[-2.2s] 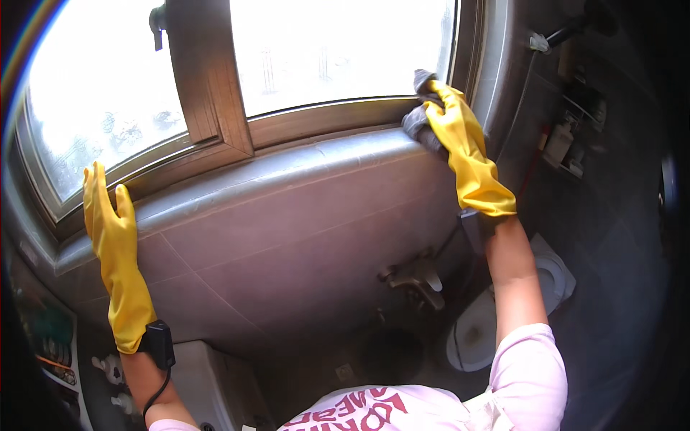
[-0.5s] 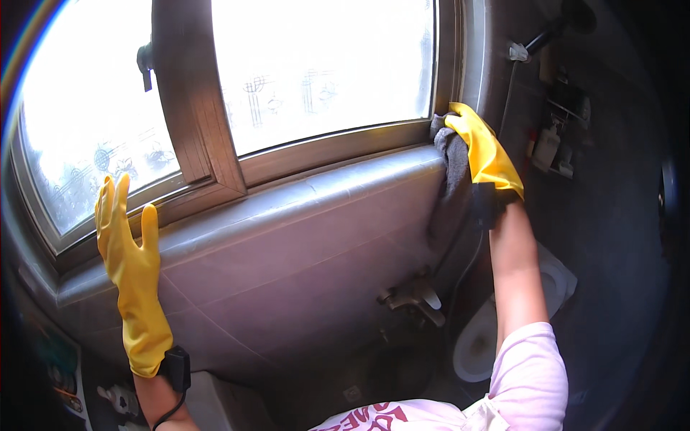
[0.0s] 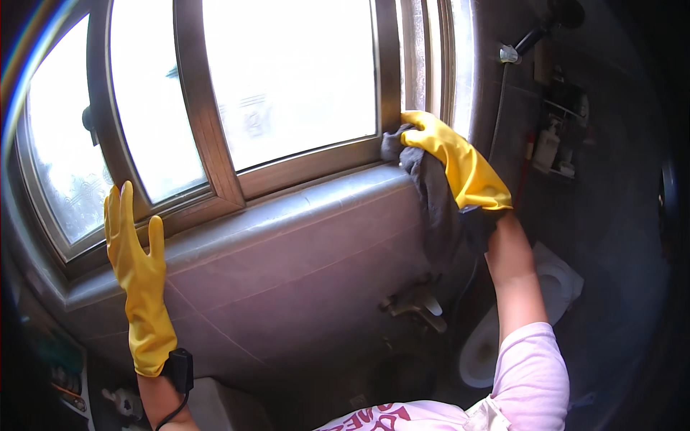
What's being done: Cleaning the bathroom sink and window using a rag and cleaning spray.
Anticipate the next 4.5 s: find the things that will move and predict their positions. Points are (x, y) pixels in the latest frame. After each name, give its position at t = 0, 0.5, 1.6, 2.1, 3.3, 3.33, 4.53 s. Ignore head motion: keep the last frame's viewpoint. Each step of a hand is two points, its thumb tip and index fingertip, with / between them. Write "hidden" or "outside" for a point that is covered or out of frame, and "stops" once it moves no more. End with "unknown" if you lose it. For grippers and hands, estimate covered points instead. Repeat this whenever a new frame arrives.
gray cleaning rag: (427, 189) (371, 199) (337, 175) (297, 41) (395, 170) (398, 167) (439, 172)
brown-framed sliding window pane: (270, 81) (231, 89) (146, 83) (154, 95) (141, 136) stops
left hand: (152, 217)/(131, 186) (155, 216)/(131, 187) (155, 216)/(129, 191) (152, 223)/(127, 200) (195, 200)/(185, 156) (195, 200)/(186, 157) (186, 206)/(182, 162)
right hand: (404, 136)/(401, 114) (366, 110)/(378, 84) (293, 91)/(297, 90) outside (303, 178)/(275, 178) (310, 179)/(282, 178) (432, 118)/(423, 115)

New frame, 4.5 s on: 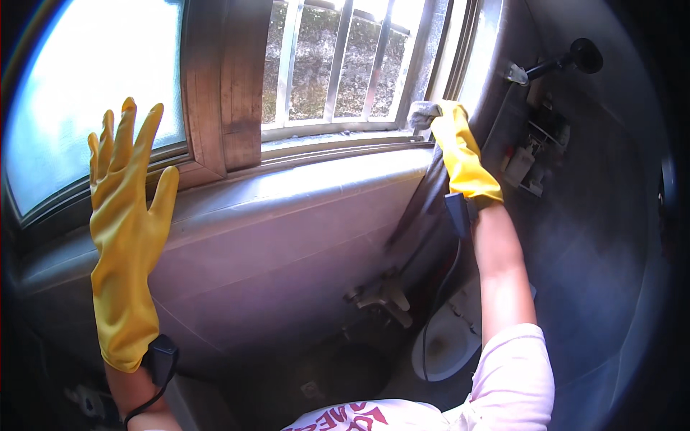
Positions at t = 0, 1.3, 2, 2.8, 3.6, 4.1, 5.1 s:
gray cleaning rag: (427, 167) (406, 167) (423, 173) (358, 158) (312, 154) (442, 186) (418, 165)
left hand: (152, 168)/(157, 110) (156, 165)/(160, 107) (148, 189)/(144, 136) (149, 195)/(137, 149) (153, 195)/(143, 146) (160, 192)/(154, 140) (159, 192)/(155, 141)
right hand: (431, 113)/(422, 108) (403, 99)/(392, 94) (416, 143)/(406, 134) (337, 128)/(327, 126) (326, 155)/(302, 146) (447, 100)/(438, 95) (387, 133)/(378, 128)

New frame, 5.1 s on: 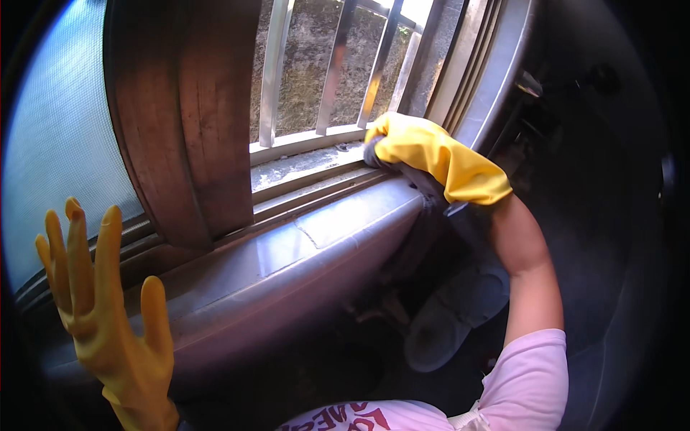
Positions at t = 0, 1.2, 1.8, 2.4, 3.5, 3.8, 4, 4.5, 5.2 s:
gray cleaning rag: (410, 183) (409, 181) (432, 115) (453, 36) (451, 35) (435, 68) (442, 53) (441, 27) (454, 67)
left hand: (126, 284)/(102, 223) (110, 279)/(94, 225) (115, 289)/(92, 233) (109, 295)/(86, 234) (106, 298)/(76, 246) (124, 295)/(92, 238) (119, 293)/(89, 238) unknown
right hand: (376, 147)/(363, 140) (409, 138)/(408, 121) (438, 77)/(437, 57) outside outside (454, 35)/(442, 17) (451, 14)/outside outside (477, 30)/(472, 4)

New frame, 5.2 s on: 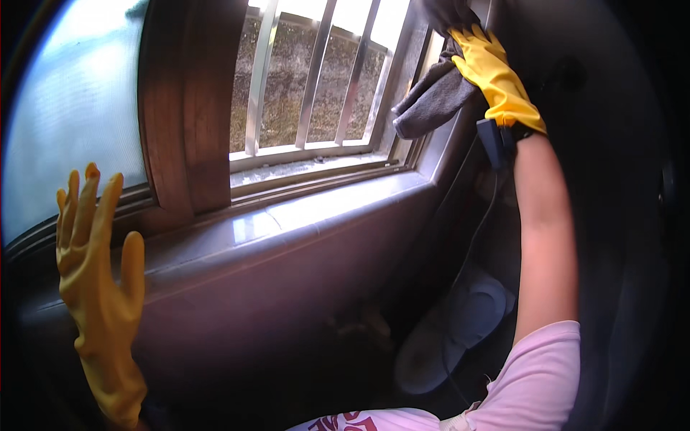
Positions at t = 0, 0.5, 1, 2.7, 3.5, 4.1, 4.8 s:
gray cleaning rag: (437, 86) (407, 163) (437, 143) (365, 178) (395, 182) (398, 198) (386, 300)
brown-framed sliding window pane: (92, 97) (92, 97) (92, 97) hidden (120, 64) (244, 49) (236, 69)
left hand: (119, 230)/(116, 180) (117, 229)/(115, 182) (117, 222)/(119, 175) (173, 120)/(203, 86) (293, 84)/(317, 24) (343, 95)/(378, 51) (369, 97)/(393, 57)
right hand: (456, 50)/(450, 26) (417, 171)/(407, 157) (455, 104)/(452, 99) (392, 224)/(397, 224) (410, 176)/(416, 166) (409, 194)/(419, 178) (384, 300)/(393, 276)

